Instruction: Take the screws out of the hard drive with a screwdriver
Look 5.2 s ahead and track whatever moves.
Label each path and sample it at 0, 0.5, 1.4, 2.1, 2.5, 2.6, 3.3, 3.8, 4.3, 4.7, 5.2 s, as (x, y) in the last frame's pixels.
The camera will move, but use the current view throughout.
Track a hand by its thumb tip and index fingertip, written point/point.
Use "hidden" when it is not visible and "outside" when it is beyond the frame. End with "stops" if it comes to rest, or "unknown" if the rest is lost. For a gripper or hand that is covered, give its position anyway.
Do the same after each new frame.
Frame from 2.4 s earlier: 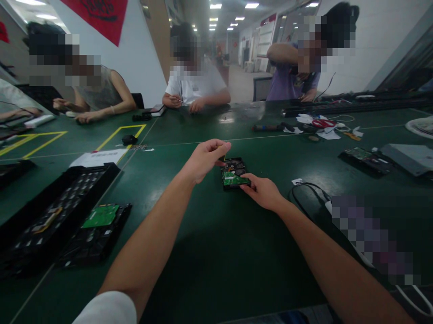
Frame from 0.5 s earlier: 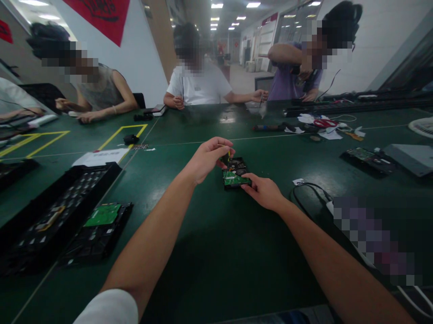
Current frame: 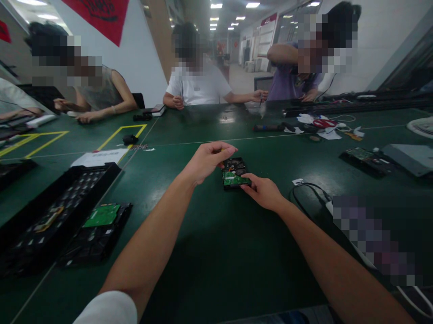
left hand: (236, 149)/(237, 152) (234, 148)/(232, 150) (235, 149)/(234, 151) (229, 147)/(231, 146) (230, 146)/(232, 149) (232, 147)/(233, 150) (231, 147)/(234, 151) (232, 145)/(233, 149) (232, 147)/(232, 147) (229, 145)/(231, 148) (234, 146)/(231, 150)

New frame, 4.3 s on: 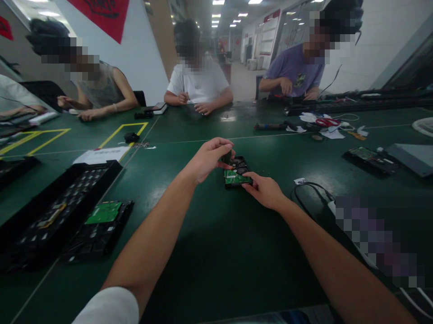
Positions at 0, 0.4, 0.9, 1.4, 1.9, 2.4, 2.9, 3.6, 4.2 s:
left hand: (233, 145)/(233, 146) (230, 144)/(233, 147) (235, 145)/(232, 149) (230, 143)/(234, 149) (234, 144)/(236, 153) stops

